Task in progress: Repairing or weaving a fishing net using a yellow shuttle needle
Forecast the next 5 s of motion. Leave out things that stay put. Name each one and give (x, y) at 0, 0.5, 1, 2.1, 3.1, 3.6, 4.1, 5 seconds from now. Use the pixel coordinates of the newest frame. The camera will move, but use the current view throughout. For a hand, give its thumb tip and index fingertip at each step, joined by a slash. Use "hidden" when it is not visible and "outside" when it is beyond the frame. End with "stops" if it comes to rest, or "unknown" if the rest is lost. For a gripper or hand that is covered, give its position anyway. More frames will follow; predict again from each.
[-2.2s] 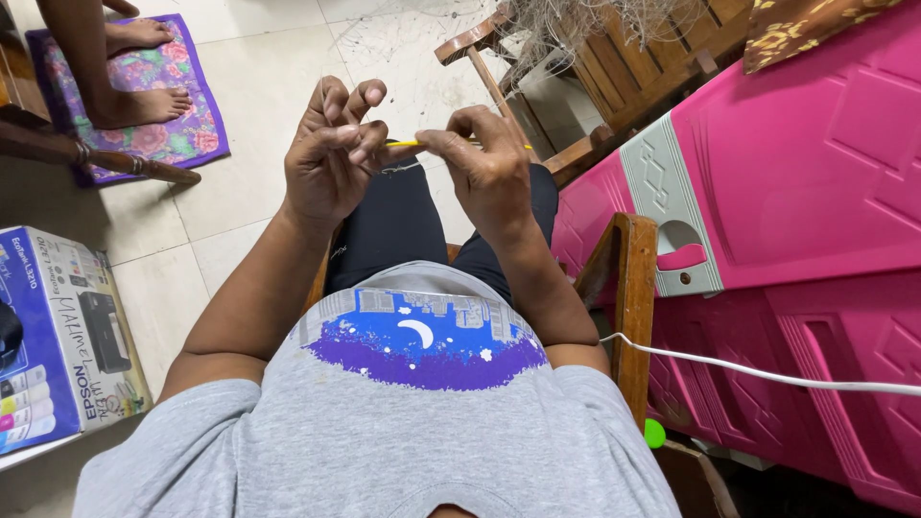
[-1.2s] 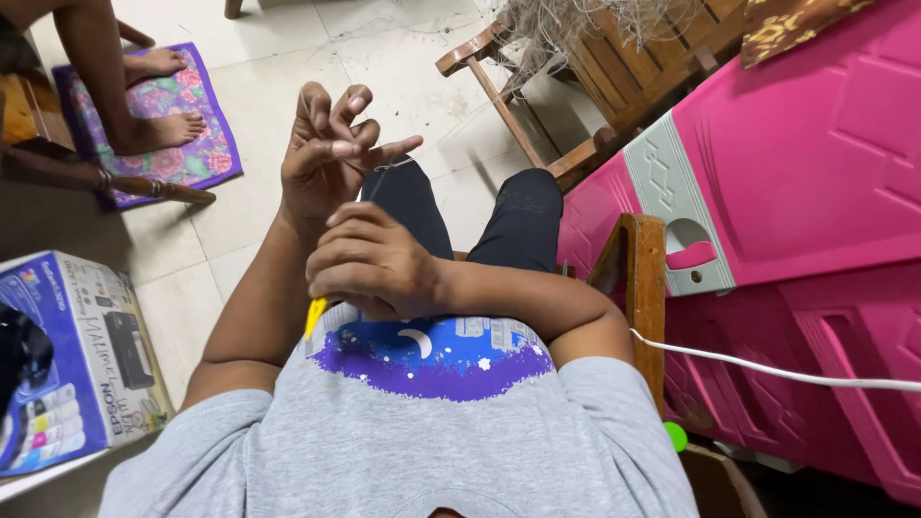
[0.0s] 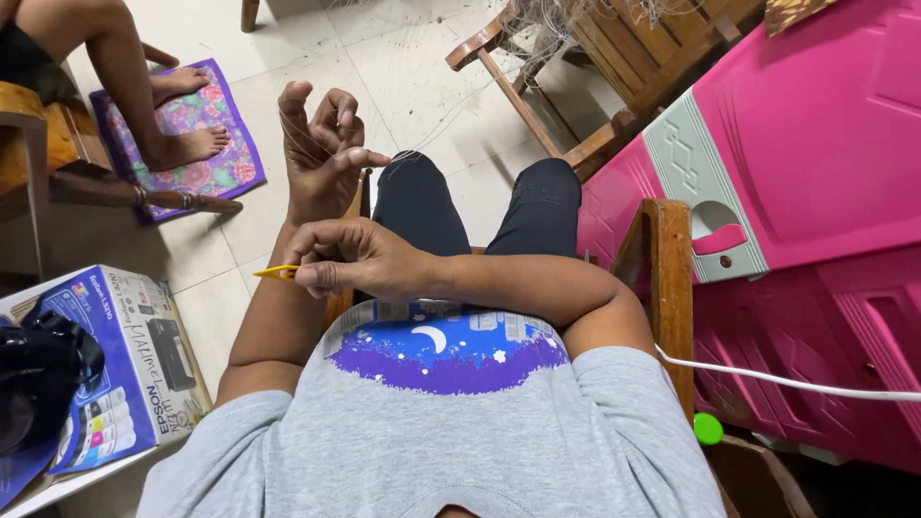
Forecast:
yellow netting shuttle needle: (291, 269) (290, 286) (309, 281) (378, 139) (406, 223) (426, 235) (423, 227) (403, 230)
left hand: (366, 153)/(306, 84) (398, 173)/(323, 97) (383, 149)/(325, 99) (365, 134)/(333, 89) (359, 140)/(330, 98) (360, 140)/(324, 89) (360, 138)/(313, 82) (350, 134)/(342, 97)
right hand: (301, 276)/(291, 276) (292, 297)/(272, 292) (310, 288)/(293, 287) (373, 125)/(354, 127) (393, 225)/(365, 198) (404, 227)/(381, 224) (404, 223)/(381, 214) (370, 232)/(351, 217)

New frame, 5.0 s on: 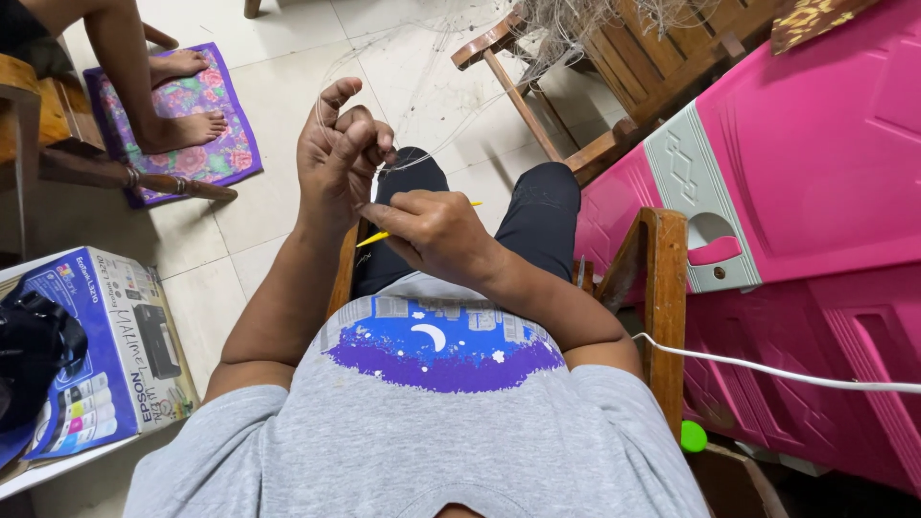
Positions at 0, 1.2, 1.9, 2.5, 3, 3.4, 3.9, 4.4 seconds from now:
yellow netting shuttle needle: (412, 224) (429, 223) (412, 233) (427, 207) (442, 182) (441, 178) (433, 192) (389, 251)
left hand: (364, 125)/(358, 87) (313, 124)/(340, 153) (315, 133)/(335, 147) (342, 152)/(334, 155) (352, 154)/(341, 158) (336, 149)/(333, 150) (350, 163)/(337, 157) (386, 172)/(343, 157)
right hand: (378, 224)/(361, 209) (402, 221)/(384, 212) (394, 227)/(368, 215) (393, 207)/(401, 204) (406, 157)/(402, 157) (398, 172)/(400, 169) (410, 190)/(415, 169) (364, 261)/(357, 214)

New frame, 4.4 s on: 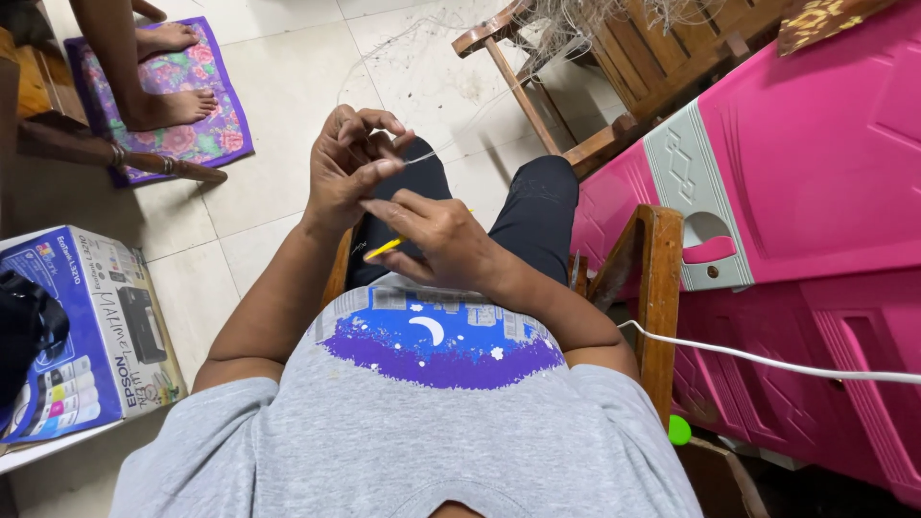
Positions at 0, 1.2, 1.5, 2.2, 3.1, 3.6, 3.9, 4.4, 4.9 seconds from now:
yellow netting shuttle needle: (394, 245) (431, 161) (431, 161) (403, 154) (500, 161) (514, 190) (491, 109) (473, 93) (435, 117)
clear nylon fishing net: (409, 160) (401, 160) (403, 162) (400, 163) (409, 143) (395, 138) stops
left hand: (391, 163)/(347, 145) (370, 150)/(352, 143) (376, 152)/(356, 147) (355, 139)/(383, 156) (402, 142)/(362, 144) (415, 127)/(366, 131) (390, 105)/(359, 132) (390, 117)/(359, 139) (397, 122)/(365, 138)
right hand: (368, 254)/(363, 205) (424, 160)/(420, 146) (425, 161)/(421, 148) (407, 156)/(405, 134) (506, 167)/(515, 160) (508, 184)/(532, 193) (450, 127)/(428, 134) (439, 93)/(426, 96) (409, 141)/(387, 135)

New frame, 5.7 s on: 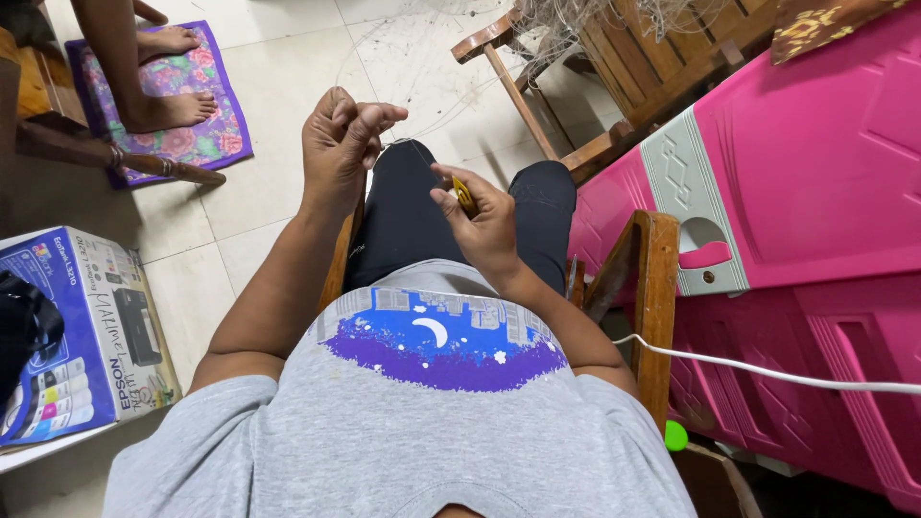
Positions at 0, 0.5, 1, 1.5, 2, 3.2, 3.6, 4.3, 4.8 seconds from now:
yellow netting shuttle needle: (463, 194) (470, 197) (463, 181) (462, 155) (462, 153) (455, 164) (448, 170) (454, 146) (444, 141)
clear nylon fishing net: (394, 141) (404, 148) (412, 158) (415, 154) (416, 152) (410, 157) (405, 150) (413, 155) (416, 157)
left hand: (378, 106)/(341, 125) (343, 105)/(363, 123) (379, 124)/(398, 130) (389, 125)/(412, 111) (385, 117)/(398, 134) (379, 124)/(385, 129) (383, 135)/(391, 138) (356, 130)/(360, 125) (365, 141)/(362, 133)
right hand: (433, 192)/(436, 167) (446, 184)/(441, 179) (435, 163)/(428, 146) (419, 138)/(415, 134) (426, 136)/(424, 134) (416, 150)/(412, 145) (408, 140)/(405, 139) (457, 150)/(457, 131) (438, 141)/(434, 130)

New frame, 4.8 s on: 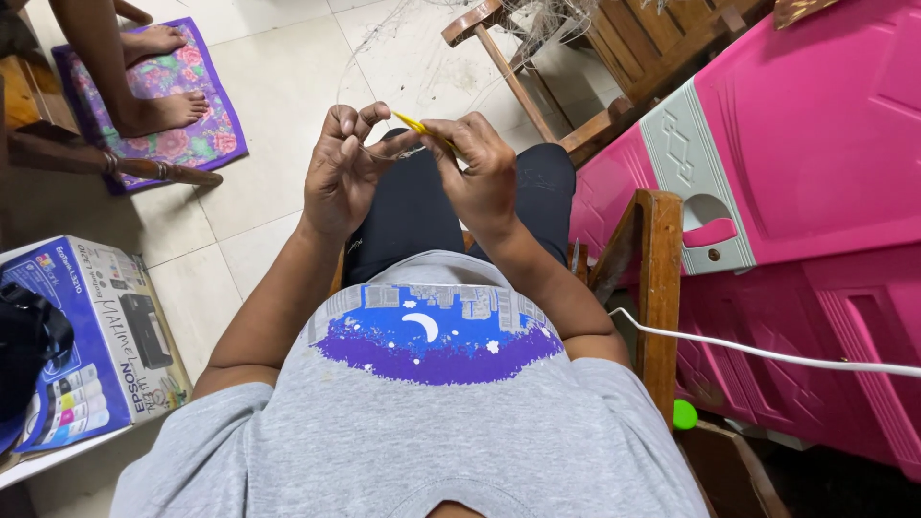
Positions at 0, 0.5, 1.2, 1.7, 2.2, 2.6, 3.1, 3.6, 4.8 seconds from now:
yellow netting shuttle needle: (429, 134) (375, 140) (348, 267) (342, 247) (346, 244) (432, 100) (408, 55) (393, 87) (403, 243)
clear nylon fishing net: (403, 151) (377, 155) (381, 141) (392, 145) (395, 143) (370, 145) (374, 142) (362, 142) (377, 139)
left hand: (349, 138)/(346, 129) (337, 136)/(360, 138) (319, 119)/(326, 125) (355, 117)/(322, 137) (364, 118)/(322, 141) (354, 112)/(314, 133) (355, 115)/(317, 138) (354, 123)/(320, 138) (366, 114)/(324, 135)
right hand: (423, 134)/(418, 123) (380, 143)/(374, 117) (349, 267)/(344, 263) (335, 252)/(324, 245) (338, 250)/(329, 243) (406, 79)/(393, 96) (383, 62)/(382, 83) (366, 116)/(353, 130) (409, 236)/(437, 258)

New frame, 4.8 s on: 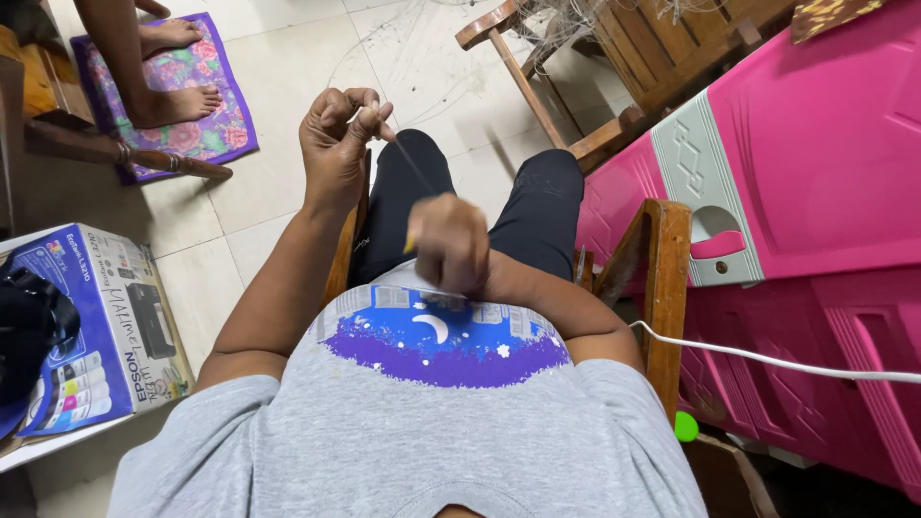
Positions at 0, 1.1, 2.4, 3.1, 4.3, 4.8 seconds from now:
yellow netting shuttle needle: (413, 239) (436, 204) (413, 226) (414, 190) (403, 150) (417, 160)
left hand: (382, 110)/(340, 130) (307, 135)/(334, 155) (325, 155)/(326, 166) (370, 168)/(348, 165) (322, 136)/(363, 172) (401, 179)/(365, 174)
right hand: (420, 233)/(447, 256) (394, 195)/(376, 175) (386, 214)/(363, 187) (400, 176)/(402, 157) (404, 163)/(415, 143) (418, 167)/(418, 166)

